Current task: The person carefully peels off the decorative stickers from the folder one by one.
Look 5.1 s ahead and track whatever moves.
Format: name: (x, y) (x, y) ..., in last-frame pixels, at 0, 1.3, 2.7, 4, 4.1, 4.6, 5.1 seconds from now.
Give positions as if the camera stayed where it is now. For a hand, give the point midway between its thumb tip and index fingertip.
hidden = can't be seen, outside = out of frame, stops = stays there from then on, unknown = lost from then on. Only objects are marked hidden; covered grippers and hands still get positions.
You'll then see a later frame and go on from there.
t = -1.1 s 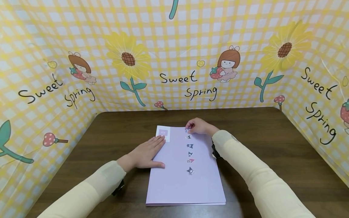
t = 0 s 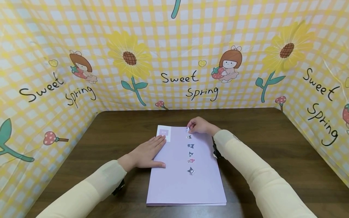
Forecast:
small pale cartoon sticker: (188, 130) (192, 129) (214, 127) (220, 131) stops
right hand: (183, 130) (186, 129) (208, 127) (216, 131) stops

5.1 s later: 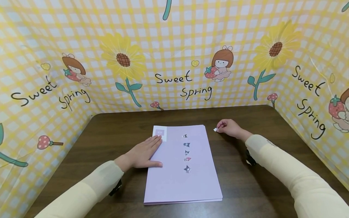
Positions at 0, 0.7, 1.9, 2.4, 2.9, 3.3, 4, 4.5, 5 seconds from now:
right hand: (211, 129) (211, 127) (187, 130) (180, 132) (179, 135) stops

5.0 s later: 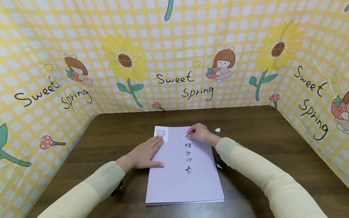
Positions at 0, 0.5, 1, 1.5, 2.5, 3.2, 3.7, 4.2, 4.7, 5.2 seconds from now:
small black-and-white cartoon sticker: (187, 136) (187, 136) (187, 136) (187, 137) (186, 136) (186, 137) (187, 136) (188, 135) (193, 132) (200, 129)
right hand: (182, 136) (182, 136) (182, 136) (182, 136) (181, 136) (182, 136) (182, 134) (183, 134) (187, 132) (194, 129)

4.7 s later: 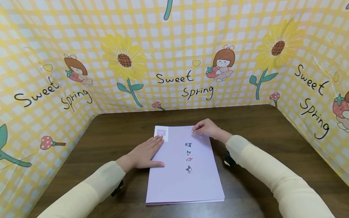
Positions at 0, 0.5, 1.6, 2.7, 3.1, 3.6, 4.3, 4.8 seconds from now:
small black-and-white cartoon sticker: (193, 131) (200, 129) (219, 126) (225, 129) stops
right hand: (187, 131) (194, 129) (214, 124) (219, 129) stops

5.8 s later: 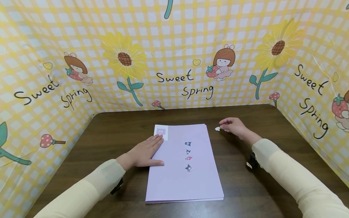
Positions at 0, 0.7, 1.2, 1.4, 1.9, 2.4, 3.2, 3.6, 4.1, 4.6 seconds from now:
right hand: (214, 125) (196, 131) (186, 138) (183, 140) (182, 143) stops

